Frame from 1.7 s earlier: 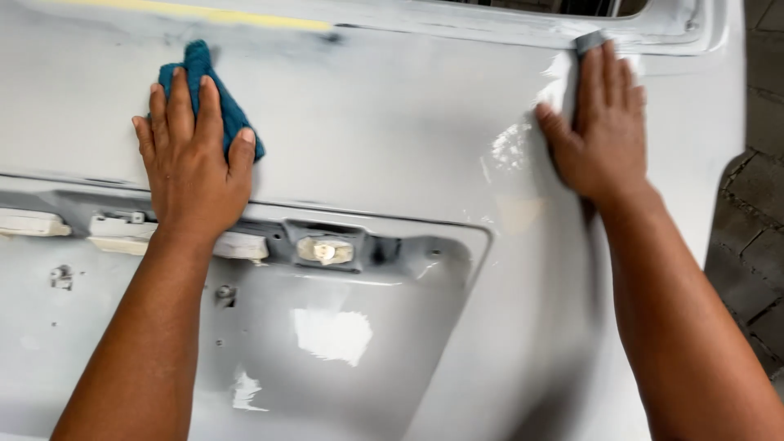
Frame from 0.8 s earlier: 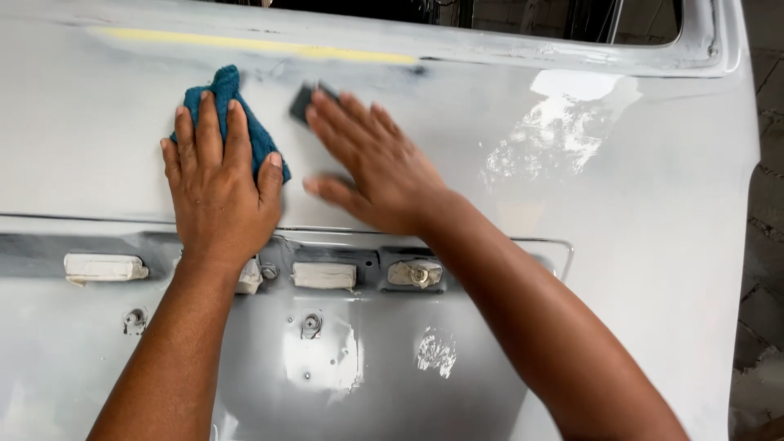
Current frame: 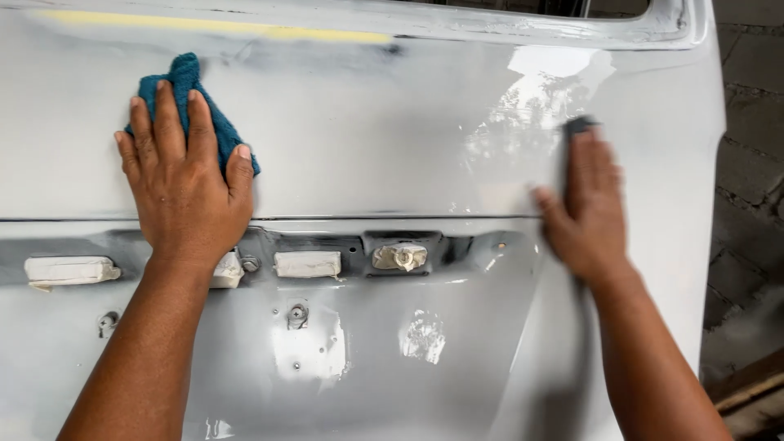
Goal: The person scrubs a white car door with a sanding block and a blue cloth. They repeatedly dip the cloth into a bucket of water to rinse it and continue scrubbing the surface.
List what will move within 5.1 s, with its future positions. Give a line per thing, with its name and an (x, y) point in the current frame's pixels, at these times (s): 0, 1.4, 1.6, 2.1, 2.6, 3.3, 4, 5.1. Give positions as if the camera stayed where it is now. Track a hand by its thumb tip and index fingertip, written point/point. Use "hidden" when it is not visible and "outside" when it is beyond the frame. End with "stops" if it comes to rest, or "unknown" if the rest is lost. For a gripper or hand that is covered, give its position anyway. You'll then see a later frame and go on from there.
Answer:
blue cloth: (190, 116) (550, 175) (479, 48) (620, 216) (645, 231) (687, 111) (629, 107) (646, 110)
dark gray sanding block: (581, 141) (697, 124) (682, 124) (672, 129) (643, 135) (420, 99) (476, 88) (465, 47)
left hand: (241, 151)/(192, 99) (562, 215)/(566, 156) (528, 79)/(507, 23) (636, 268)/(649, 212) (633, 246)/(686, 150) (457, 146)/(415, 110) (488, 142)/(475, 120) (532, 118)/(482, 55)
right hand: (513, 205)/(549, 140) (654, 154)/(677, 114) (659, 158)/(677, 120) (635, 170)/(668, 119) (677, 165)/(683, 115) (662, 137)/(673, 93) (597, 138)/(603, 96) (615, 134)/(624, 93)

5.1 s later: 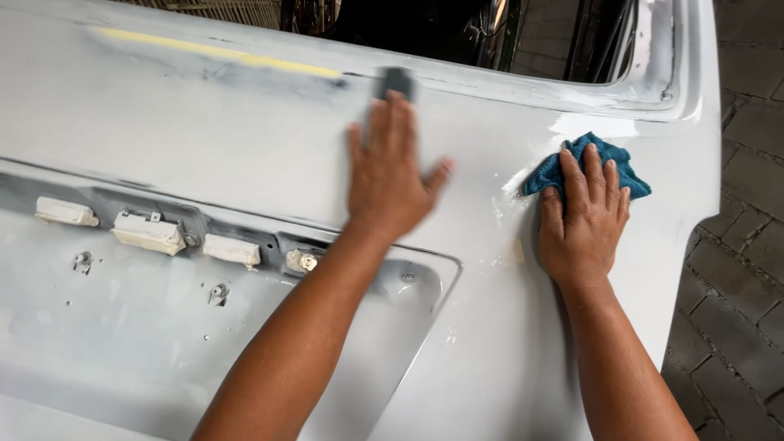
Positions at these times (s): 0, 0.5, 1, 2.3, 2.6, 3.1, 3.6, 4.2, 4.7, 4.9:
blue cloth: (586, 172) (585, 168) (582, 172) (578, 175) (575, 177) (557, 159) (353, 177) (496, 211) (658, 183) (659, 193)
dark gray sanding block: (394, 96) (523, 149) (445, 218) (268, 192) (322, 128) (239, 96) (189, 121) (390, 216) (557, 245) (518, 136)
left hand: (459, 165)/(416, 104) (532, 241)/(527, 167) (445, 313)/(439, 233) (361, 250)/(300, 201) (378, 190)/(327, 133) (294, 141)/(250, 101) (236, 170)/(198, 132) (385, 308)/(389, 233) (535, 336)/(545, 252) (539, 225)/(516, 150)
right hand: (551, 192)/(566, 152) (548, 191)/(579, 145) (535, 192)/(567, 149) (546, 206)/(558, 154) (547, 211)/(559, 160) (500, 166)/(545, 132) (325, 220)/(326, 172) (471, 244)/(480, 201) (621, 195)/(644, 162) (629, 203)/(645, 176)

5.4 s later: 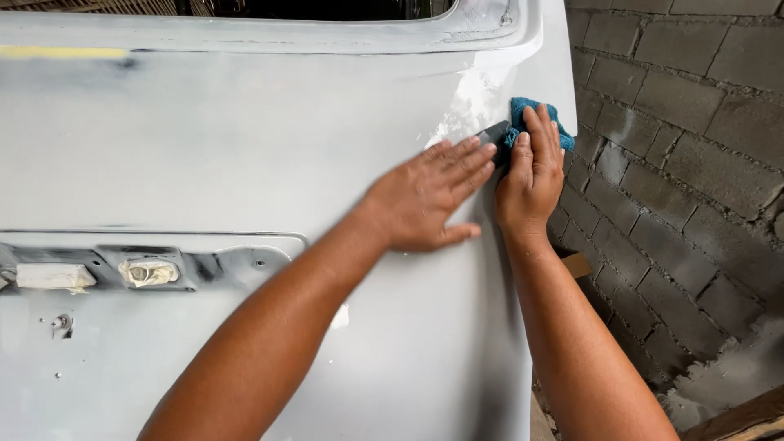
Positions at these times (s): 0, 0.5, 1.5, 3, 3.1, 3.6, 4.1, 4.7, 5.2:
blue cloth: (535, 129) (523, 116) (325, 210) outside outside outside outside outside outside
dark gray sanding block: (489, 138) (402, 233) (323, 392) outside outside outside outside outside hidden
left hand: (479, 218)/(479, 141) (375, 333)/(388, 244) outside/(317, 413) outside outside outside outside outside outside
right hand: (525, 137)/(526, 109) (490, 137)/(505, 96) (321, 284)/(292, 239) outside outside outside outside outside outside

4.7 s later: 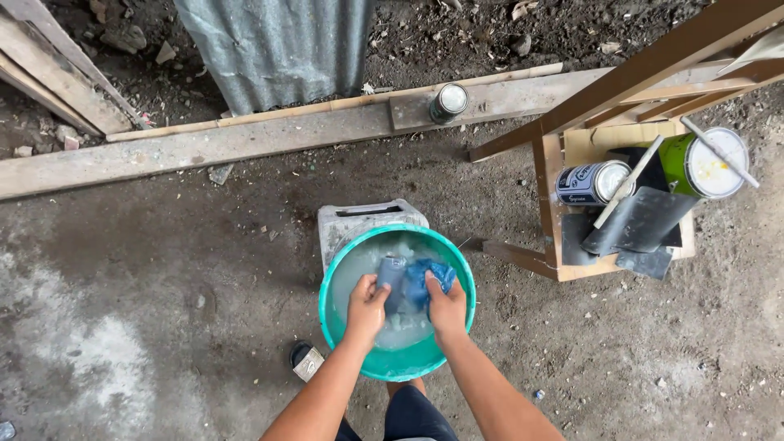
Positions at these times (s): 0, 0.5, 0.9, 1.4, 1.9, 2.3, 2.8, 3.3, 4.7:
blue cloth: (429, 278) (430, 275) (431, 273) (427, 273) (421, 286) (410, 289) (413, 275) (415, 260) hidden
left hand: (391, 287)/(391, 279) (382, 295)/(381, 293) (398, 280)/(393, 264) (391, 279)/(390, 268) (389, 282)/(391, 284) (380, 277)/(378, 264) (377, 279)/(372, 273) (413, 277)/(412, 262) unknown
right hand: (429, 275)/(429, 268) (419, 293)/(414, 296) (434, 277)/(448, 263) (428, 278)/(431, 262) (424, 284)/(427, 275) (419, 288)/(413, 279) (408, 278)/(411, 272) (427, 245)/(416, 251) unknown

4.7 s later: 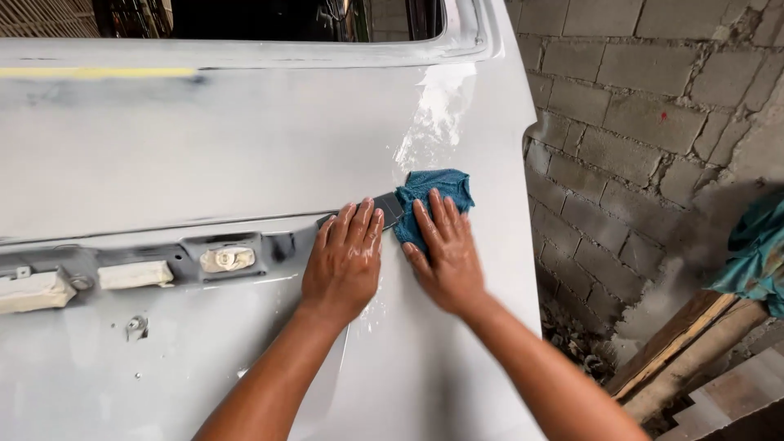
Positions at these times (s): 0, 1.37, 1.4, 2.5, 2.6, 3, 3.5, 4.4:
blue cloth: (435, 206) (505, 73) (499, 75) (486, 99) (467, 92) (305, 157) (469, 93) (480, 95)
dark gray sanding block: (371, 213) (477, 211) (472, 205) (313, 145) (413, 227) (183, 125) (357, 108) (293, 56)
left hand: (378, 242)/(378, 210) (479, 244)/(464, 183) (486, 254)/(474, 193) (373, 197)/(328, 143) (435, 276)/(411, 208) (245, 145)/(195, 114) (406, 173)/(379, 112) (372, 79)/(322, 42)
right hand: (411, 241)/(424, 198) (478, 103)/(479, 69) (477, 105)/(477, 70) (462, 131)/(471, 92) (441, 119)/(451, 78) (322, 206)/(293, 177) (452, 117)/(456, 88) (471, 114)/(465, 90)

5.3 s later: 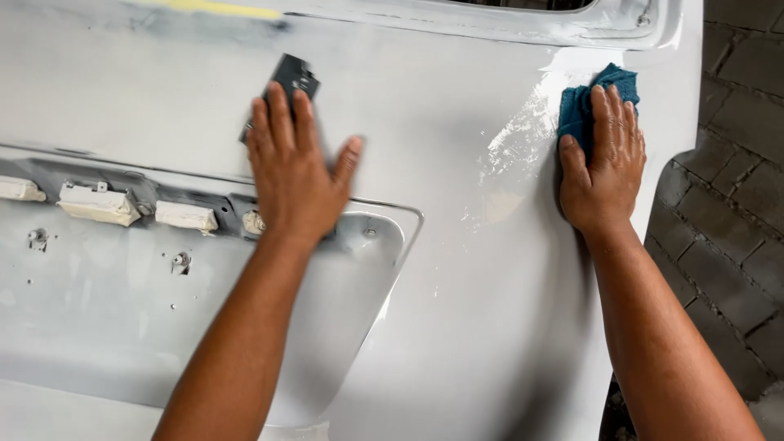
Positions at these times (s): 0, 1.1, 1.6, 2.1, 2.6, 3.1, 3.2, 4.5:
blue cloth: (597, 108) (601, 165) (596, 184) (592, 187) (582, 183) (435, 261) (442, 226) (594, 167)
dark gray sanding block: (282, 98) (525, 354) (516, 269) (412, 239) (398, 286) (457, 395) (436, 388) (532, 348)
left hand: (372, 154)/(318, 99) (512, 435)/(531, 358) (533, 340)/(532, 276) (476, 310)/(447, 254) (448, 346)/(416, 294) outside/(460, 391) outside/(444, 386) (529, 413)/(540, 339)
right hand: (567, 144)/(598, 89) (577, 199)/(596, 152) (576, 217)/(588, 176) (568, 218)/(584, 175) (569, 212)/(579, 176) (442, 292)/(419, 254) (450, 264)/(435, 224) (579, 190)/(581, 148)

